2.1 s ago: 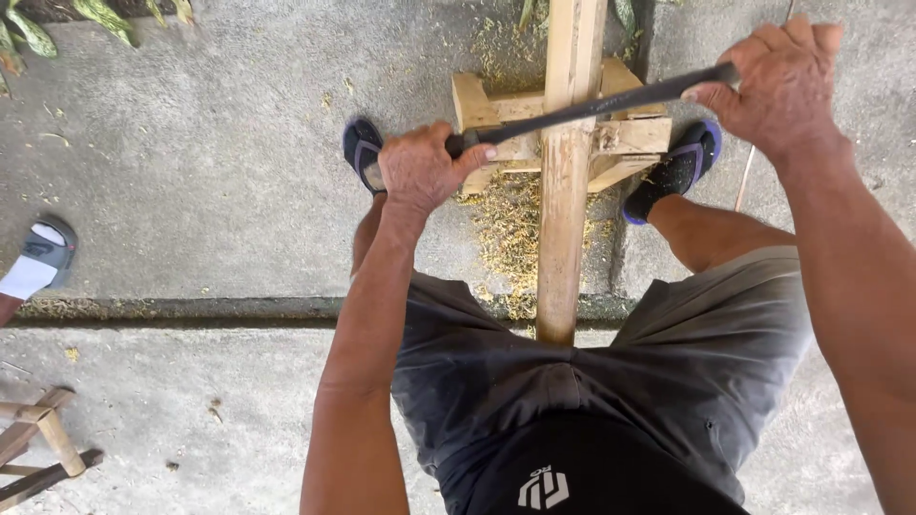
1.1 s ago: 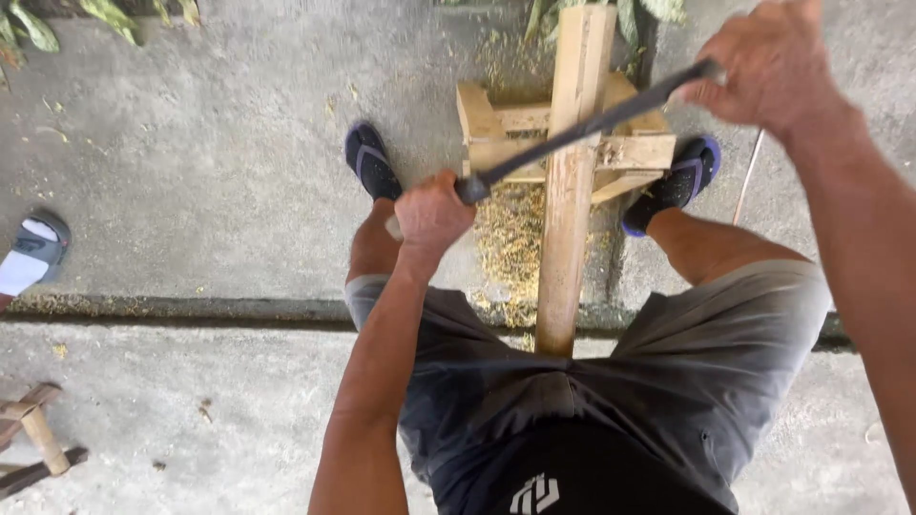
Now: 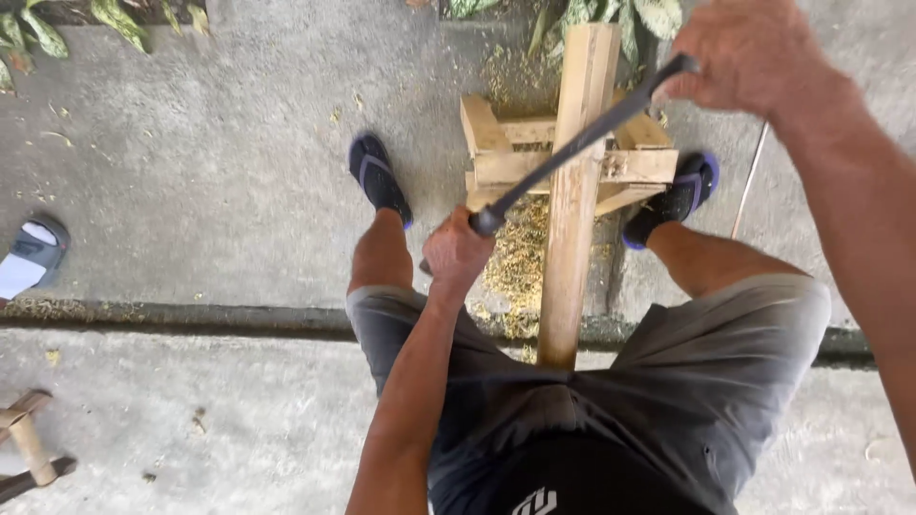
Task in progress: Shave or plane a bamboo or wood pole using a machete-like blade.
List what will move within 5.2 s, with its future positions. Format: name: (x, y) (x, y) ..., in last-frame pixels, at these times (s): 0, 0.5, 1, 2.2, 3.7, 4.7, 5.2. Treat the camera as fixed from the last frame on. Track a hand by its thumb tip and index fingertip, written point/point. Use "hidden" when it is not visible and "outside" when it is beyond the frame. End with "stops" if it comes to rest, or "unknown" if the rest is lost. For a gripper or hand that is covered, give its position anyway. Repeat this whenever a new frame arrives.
long dark machete with a wooden handle: (575, 146) (579, 147) (593, 125) (599, 142) (602, 64) (605, 116) (608, 5)
left hand: (486, 222)/(472, 213) (482, 223)/(469, 218) (469, 161)/(454, 164) (472, 166)/(465, 157) (454, 103)/(451, 95) (528, 135)/(476, 144) (543, 24)/(490, 50)
right hand: (662, 86)/(691, 51) (668, 109)/(700, 84) (684, 125)/(708, 116) (683, 146)/(709, 128) (701, 60)/(741, 30) (710, 129)/(749, 104) unknown

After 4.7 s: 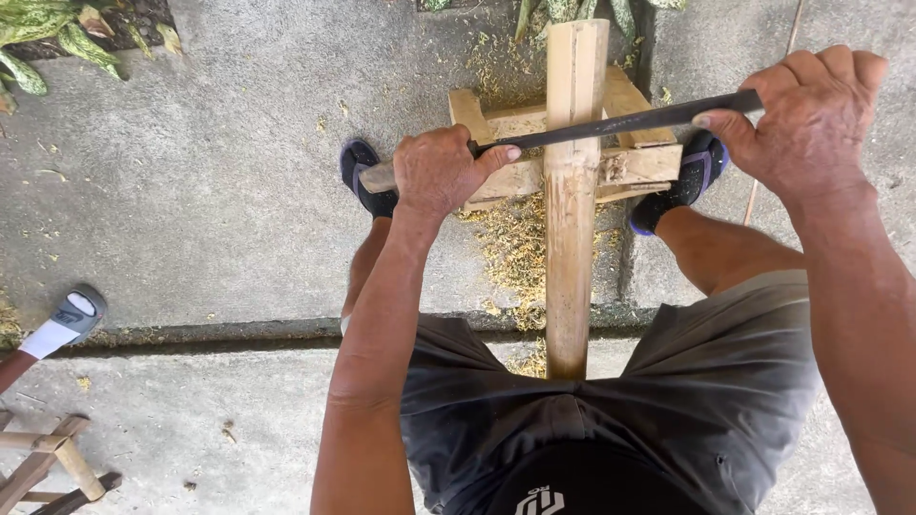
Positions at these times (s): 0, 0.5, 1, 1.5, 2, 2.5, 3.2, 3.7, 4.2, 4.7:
long dark machete with a wooden handle: (601, 127) (596, 1) (604, 16) (600, 41) (590, 85) (599, 42) (598, 80) (605, 23) (600, 20) (595, 43)
left hand: (516, 157)/(462, 165) (524, 30)/(468, 60) (525, 49)/(468, 73) (518, 68)/(464, 87) (506, 106)/(454, 117) (510, 77)/(459, 98) (480, 158)/(455, 115) (469, 90)/(456, 69) (469, 96)/(462, 76) (448, 123)/(443, 100)

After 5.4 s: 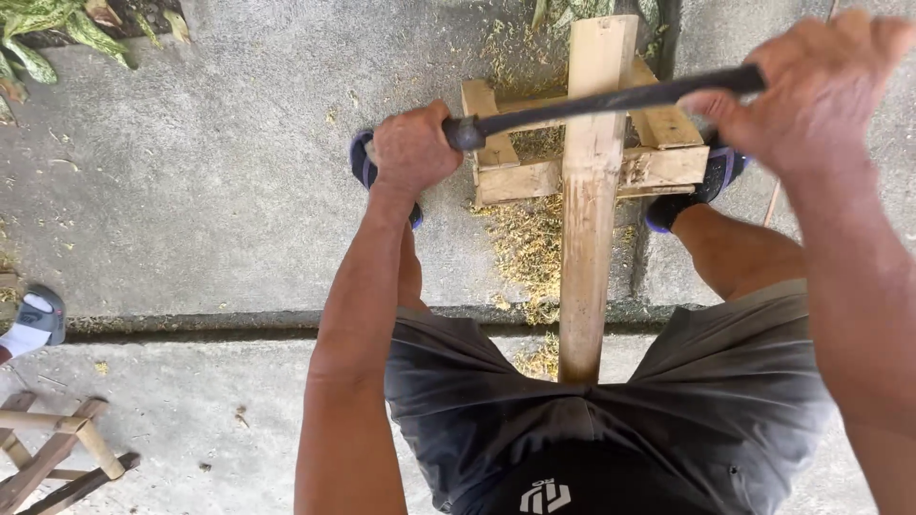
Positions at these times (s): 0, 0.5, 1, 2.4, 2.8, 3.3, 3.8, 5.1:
long dark machete with a wooden handle: (601, 103) (610, 95) (611, 90) (614, 93) (617, 91) (611, 96) (602, 114) (614, 76)
left hand: (452, 144)/(444, 129) (447, 137)/(446, 118) (452, 111)/(443, 111) (451, 123)/(446, 114) (450, 123)/(448, 113) (448, 128)/(443, 124) (442, 137)/(440, 131) (512, 117)/(471, 131)
right hand: (696, 91)/(779, 98) (702, 115)/(775, 79) (714, 103)/(785, 76) (714, 95)/(779, 86) (709, 83)/(783, 100) (729, 98)/(785, 95) (682, 131)/(752, 120) unknown

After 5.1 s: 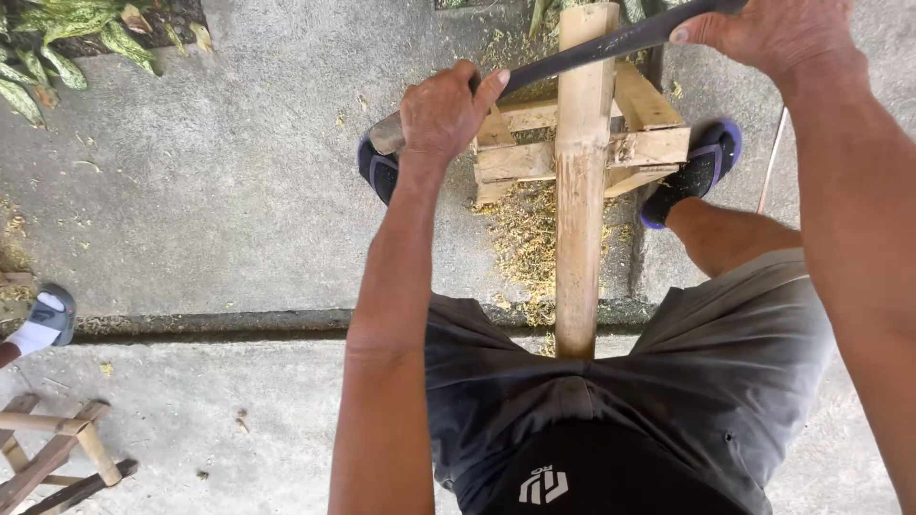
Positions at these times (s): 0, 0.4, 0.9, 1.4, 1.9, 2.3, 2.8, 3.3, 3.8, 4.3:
long dark machete with a wooden handle: (601, 47) (588, 93) (585, 105) (604, 95) (601, 115) (626, 62) (637, 2) (633, 9) (620, 27) (608, 34)
left hand: (507, 85)/(470, 106) (515, 113)/(472, 124) (513, 125)/(467, 134) (526, 109)/(486, 103) (465, 138)/(466, 129) (473, 110)/(476, 83) (498, 37)/(480, 35) (495, 36)/(480, 43) (497, 25)/(480, 30) (504, 20)/(485, 27)

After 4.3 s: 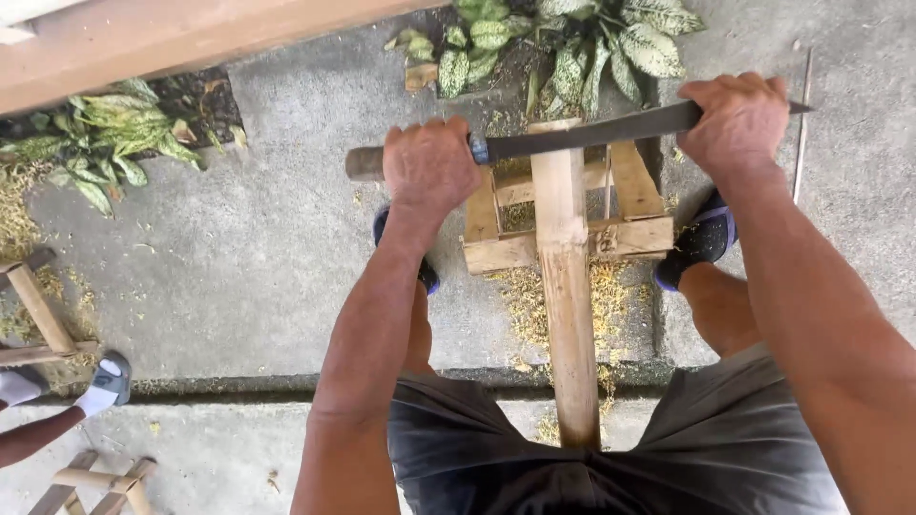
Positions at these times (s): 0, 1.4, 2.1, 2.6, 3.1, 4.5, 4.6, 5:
long dark machete with a wooden handle: (584, 136) (591, 119) (594, 112) (604, 151) (610, 163) (617, 151) (618, 124) (621, 156)
left hand: (474, 139)/(456, 145) (472, 151)/(457, 152) (466, 147)/(458, 148) (467, 173)/(454, 174) (468, 173)/(458, 175) (481, 154)/(466, 155) stops
right hand: (685, 101)/(696, 108) (692, 106)/(695, 98) (706, 87)/(717, 98) (719, 111)/(733, 118) (736, 118)/(743, 132) (750, 110)/(758, 123) (770, 104)/(766, 125) (746, 108)/(751, 109)

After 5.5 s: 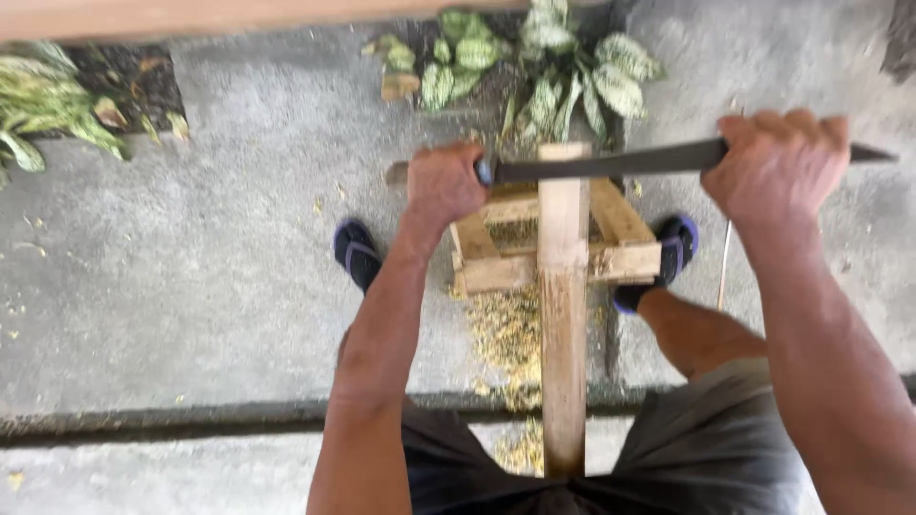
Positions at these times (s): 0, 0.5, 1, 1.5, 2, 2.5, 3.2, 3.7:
long dark machete with a wooden handle: (627, 163) (616, 159) (617, 156) (611, 156) (612, 157) (612, 134) (497, 294) (569, 405)
left hand: (492, 170)/(480, 160) (479, 173)/(477, 166) (484, 171)/(475, 167) (482, 167)/(476, 167) (490, 163)/(477, 167) (479, 169)/(472, 161) (528, 406)/(516, 398) (545, 506)/(537, 492)
right hand: (735, 138)/(750, 153) (727, 135)/(719, 136) (708, 132)/(717, 142) (711, 135)/(708, 131) (716, 114)/(718, 115) (723, 105)/(729, 88) (562, 316)/(561, 272) (625, 406)/(603, 380)

